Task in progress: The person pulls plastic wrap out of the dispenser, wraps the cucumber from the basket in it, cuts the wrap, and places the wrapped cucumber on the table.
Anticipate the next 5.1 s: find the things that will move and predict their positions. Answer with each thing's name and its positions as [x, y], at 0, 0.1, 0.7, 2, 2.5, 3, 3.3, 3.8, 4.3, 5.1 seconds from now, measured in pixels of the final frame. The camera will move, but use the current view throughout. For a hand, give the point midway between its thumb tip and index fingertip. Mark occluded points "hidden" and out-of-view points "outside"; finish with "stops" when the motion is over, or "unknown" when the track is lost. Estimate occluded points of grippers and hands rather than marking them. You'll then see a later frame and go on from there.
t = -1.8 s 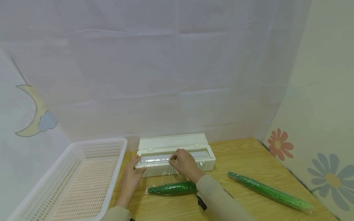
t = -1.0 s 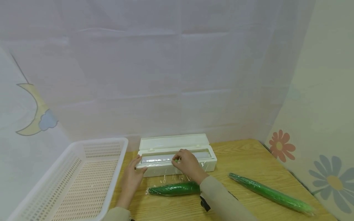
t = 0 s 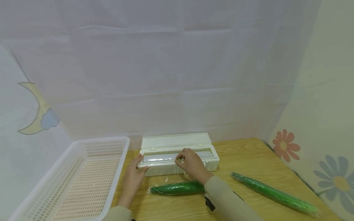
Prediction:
small green slide cutter: [181, 160] [181, 160] [182, 161] [184, 160] [185, 160] [189, 160] [190, 160] [196, 160] [199, 159] [202, 159]
right hand: [179, 162] [179, 163] [180, 162] [182, 162] [185, 162] [187, 162] [190, 162] [195, 161] [199, 161] [202, 161]

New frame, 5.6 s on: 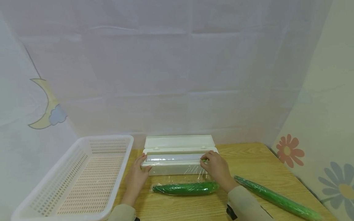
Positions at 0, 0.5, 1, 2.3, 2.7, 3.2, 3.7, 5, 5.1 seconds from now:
small green slide cutter: [206, 161] [211, 161] [217, 161] hidden [218, 160] stops
clear plastic wrap sheet: [183, 178] [183, 178] [183, 178] [184, 177] [184, 178] [186, 184] [187, 189] [187, 193] [187, 193]
left hand: [153, 162] [152, 162] [152, 162] [155, 165] [157, 170] [157, 181] [157, 193] [157, 192] [159, 190]
right hand: [205, 163] [211, 162] [218, 163] [219, 166] [221, 169] [225, 178] [229, 189] [228, 192] [226, 190]

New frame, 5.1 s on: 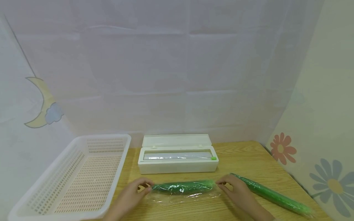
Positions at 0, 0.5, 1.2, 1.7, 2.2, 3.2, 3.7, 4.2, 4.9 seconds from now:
clear plastic wrap sheet: [184, 191] [183, 191] [183, 189] [184, 186] [184, 187] [185, 186] stops
left hand: [156, 188] [162, 183] [164, 187] stops
right hand: [222, 187] [212, 183] stops

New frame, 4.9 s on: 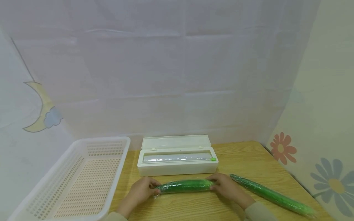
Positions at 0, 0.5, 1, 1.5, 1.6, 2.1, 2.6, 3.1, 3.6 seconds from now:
green cucumber: [185, 185] [185, 186] [184, 187] [185, 187] [185, 187] [186, 185] [192, 187] [204, 190] [220, 195]
clear plastic wrap sheet: [185, 185] [185, 186] [184, 187] [185, 187] [185, 187] [186, 185] [192, 187] [204, 190] [220, 195]
left hand: [164, 191] [164, 190] [163, 194] [163, 191] [163, 191] [163, 190] [169, 191] [180, 191] [194, 194]
right hand: [211, 185] [211, 185] [212, 188] [212, 186] [212, 186] [213, 185] [221, 187] [233, 194] [249, 201]

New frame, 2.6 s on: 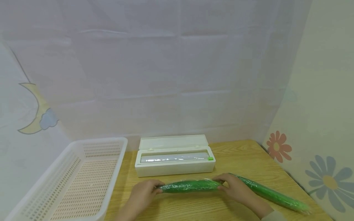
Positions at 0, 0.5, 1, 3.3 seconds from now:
green cucumber: [190, 186] [202, 190] [217, 194] [262, 207]
clear plastic wrap sheet: [190, 186] [202, 190] [217, 194] [262, 207]
left hand: [167, 191] [178, 191] [191, 193] [231, 187]
right hand: [218, 186] [230, 192] [246, 200] unknown

